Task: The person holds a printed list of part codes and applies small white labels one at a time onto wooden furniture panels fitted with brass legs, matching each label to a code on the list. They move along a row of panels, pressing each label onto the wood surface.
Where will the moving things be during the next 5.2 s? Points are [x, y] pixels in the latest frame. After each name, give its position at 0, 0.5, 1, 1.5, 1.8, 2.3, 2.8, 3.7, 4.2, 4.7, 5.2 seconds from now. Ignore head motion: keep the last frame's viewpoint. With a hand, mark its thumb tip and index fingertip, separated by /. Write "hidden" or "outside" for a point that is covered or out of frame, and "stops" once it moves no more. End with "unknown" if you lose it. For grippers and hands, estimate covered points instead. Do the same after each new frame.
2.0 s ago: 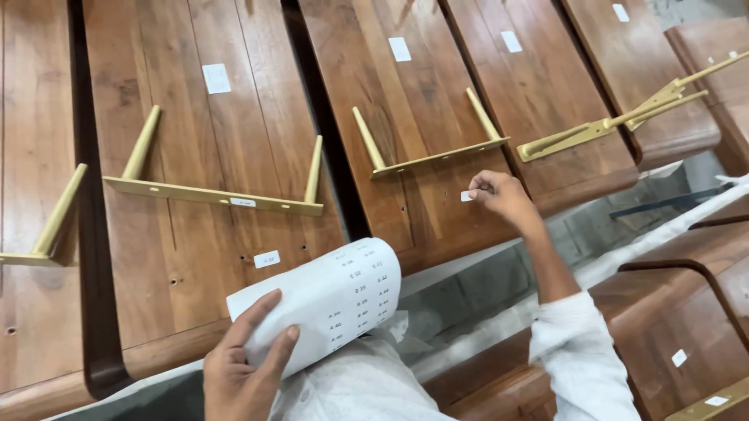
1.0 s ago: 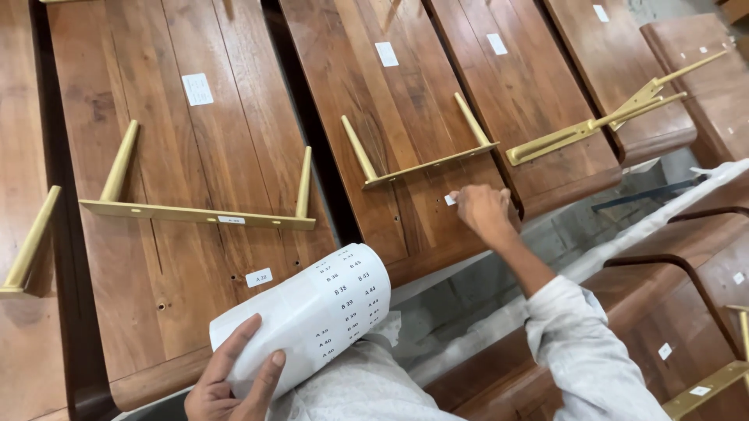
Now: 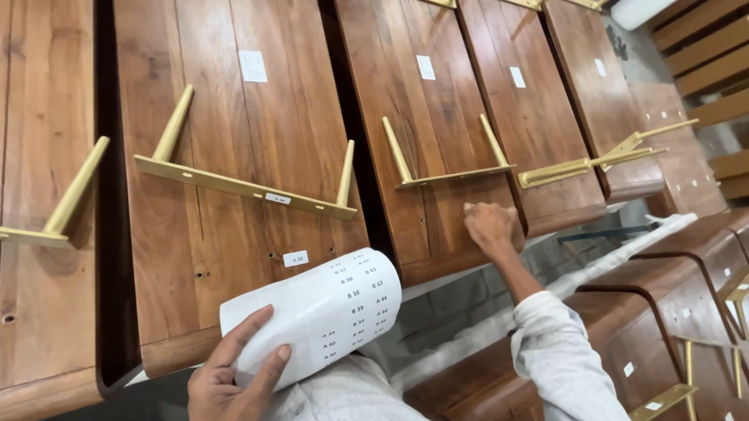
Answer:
white sheet of printed code labels: [316, 316] [316, 315] [318, 315] [334, 310] [362, 298] [345, 305] [365, 316] [373, 297] [369, 295] [360, 297] [362, 304]
brass two-leg bracket: [456, 177] [456, 177] [456, 177] [456, 177] [456, 177] [456, 177] [456, 177] [456, 177] [456, 177] [427, 192] [435, 195]
small white label: [464, 202] [457, 194] [479, 228] stops
small white label: hidden hidden hidden hidden hidden hidden hidden hidden [446, 208] [430, 192] [436, 193]
left hand: [286, 352]/[271, 315] [287, 352]/[273, 318] [291, 354]/[279, 317] [305, 351]/[295, 314] [329, 327]/[317, 290] [345, 320]/[346, 297] [362, 317]/[359, 285] [366, 294]/[354, 259] [349, 294]/[334, 259] [337, 300]/[323, 267] [339, 306]/[325, 272]
right hand: [472, 203]/[480, 216] [480, 194]/[488, 204] [484, 203]/[487, 209] [497, 196]/[505, 205] [475, 231]/[488, 239] [377, 322]/[372, 285] [391, 325]/[385, 284] [394, 296]/[403, 277] [449, 217]/[451, 217] [435, 194]/[441, 192] [438, 192]/[446, 193]

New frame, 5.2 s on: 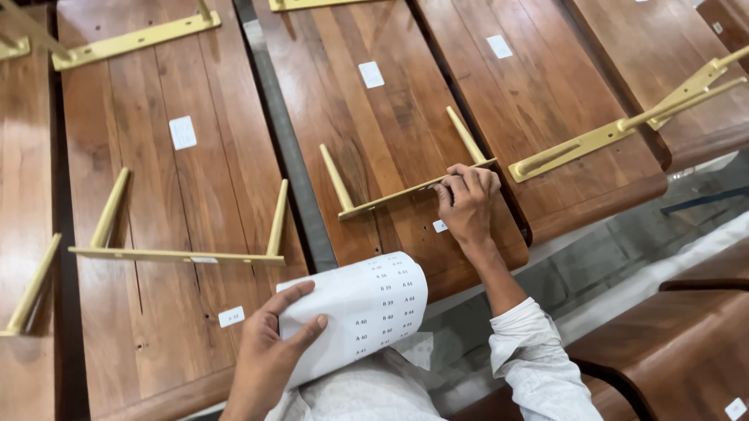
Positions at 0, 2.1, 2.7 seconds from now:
white sheet of printed code labels: [353, 313] [356, 284] [345, 318]
left hand: [325, 319]/[315, 286] [318, 304]/[306, 275] [312, 324]/[302, 295]
right hand: [437, 185]/[445, 184] [418, 195]/[436, 187] [421, 191]/[431, 192]

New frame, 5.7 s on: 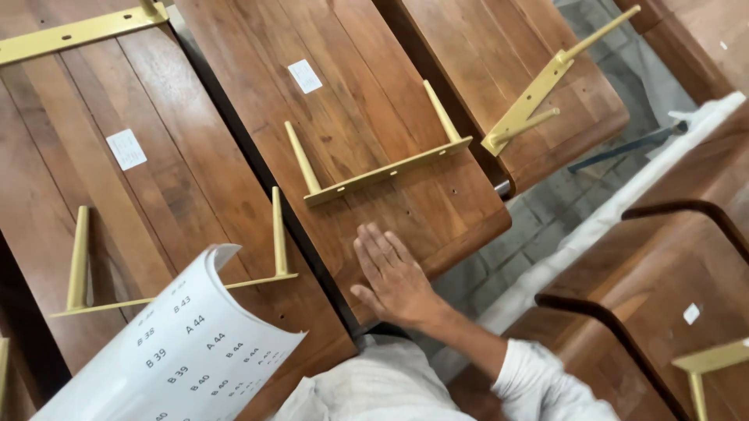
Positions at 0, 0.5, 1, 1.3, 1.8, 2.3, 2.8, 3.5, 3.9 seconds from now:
white sheet of printed code labels: hidden hidden [141, 385] [201, 373] [327, 314] [357, 305] [365, 322] [355, 318] [356, 316]
brass two-leg bracket: [389, 172] [389, 172] [389, 172] [389, 172] [389, 172] [389, 172] [389, 172] [389, 172] [412, 166]
right hand: [370, 263]/[379, 220] [398, 334]/[384, 298] [471, 301]/[463, 317] [499, 193]/[501, 176] [413, 272]/[402, 194] [395, 315]/[381, 294] [387, 318]/[382, 301] [435, 164]/[436, 154] [432, 160]/[440, 141]

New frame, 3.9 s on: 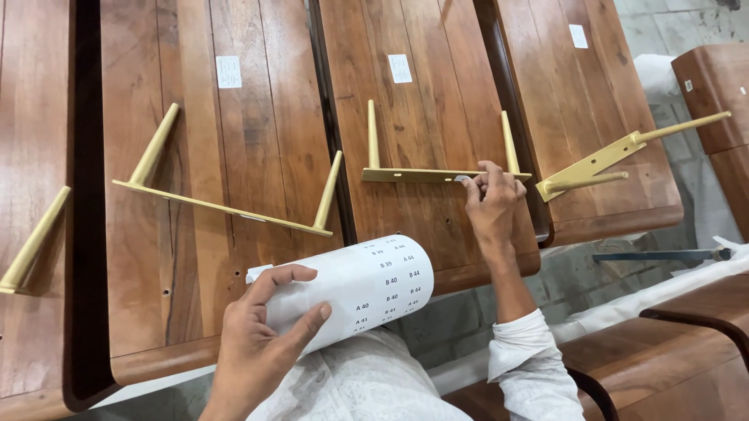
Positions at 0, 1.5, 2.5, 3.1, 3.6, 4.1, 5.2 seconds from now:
white sheet of printed code labels: [349, 289] [352, 292] [353, 294] [355, 296] [363, 285] stops
brass two-leg bracket: [445, 177] [440, 168] [436, 163] [435, 164] [450, 163] stops
left hand: [326, 309]/[315, 279] [327, 313]/[315, 285] [328, 316]/[316, 288] [331, 316]/[319, 288] [337, 301]/[338, 290] [357, 310]/[358, 278] [342, 315]/[329, 267]
right hand: [465, 180]/[479, 164] [467, 171]/[468, 170] [450, 170]/[466, 166] [448, 167]/[465, 169] [446, 229]/[468, 179] [417, 280]/[428, 240] [506, 221]/[506, 218]

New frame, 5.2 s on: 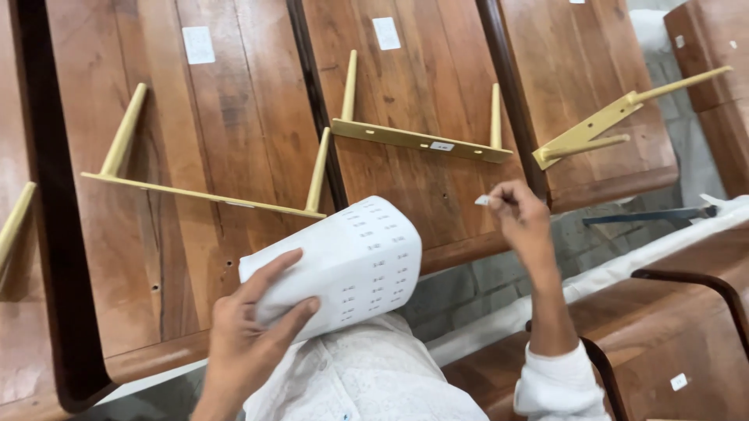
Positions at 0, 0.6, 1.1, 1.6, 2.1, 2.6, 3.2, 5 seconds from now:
white sheet of printed code labels: [339, 269] [307, 295] [306, 289] [312, 288] [312, 293] [315, 302] [332, 303] hidden
small white label: [482, 200] [486, 195] [475, 190] [468, 180] [461, 180] [450, 188] [464, 234] [464, 234]
left hand: [316, 306]/[301, 256] [275, 326]/[252, 276] [277, 323]/[253, 273] [280, 324]/[255, 275] [283, 330]/[258, 281] [287, 336]/[263, 280] [305, 342]/[281, 286] unknown
right hand: [487, 202]/[487, 200] [483, 204]/[484, 201] [479, 195]/[491, 194] [476, 183]/[490, 194] [492, 183]/[508, 200] [494, 181]/[505, 194] [497, 200]/[513, 211] [526, 196]/[558, 176]

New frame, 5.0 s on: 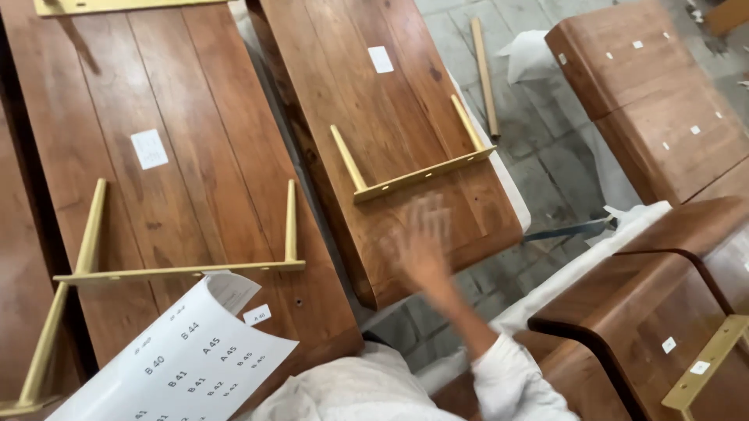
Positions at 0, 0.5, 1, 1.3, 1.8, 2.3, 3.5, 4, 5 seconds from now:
white sheet of printed code labels: hidden hidden outside [429, 357] [474, 332] [466, 335] [441, 350] stops
brass two-leg bracket: [424, 174] [424, 174] [424, 174] [424, 174] [424, 174] [424, 174] [424, 174] [468, 224] [462, 223]
right hand: [415, 221]/[445, 197] [388, 294]/[393, 256] [464, 321]/[457, 325] [545, 277]/[514, 261] [516, 308]/[504, 262] [490, 342]/[489, 323] [469, 208]/[481, 200] [471, 206]/[484, 197] [453, 210]/[473, 200]

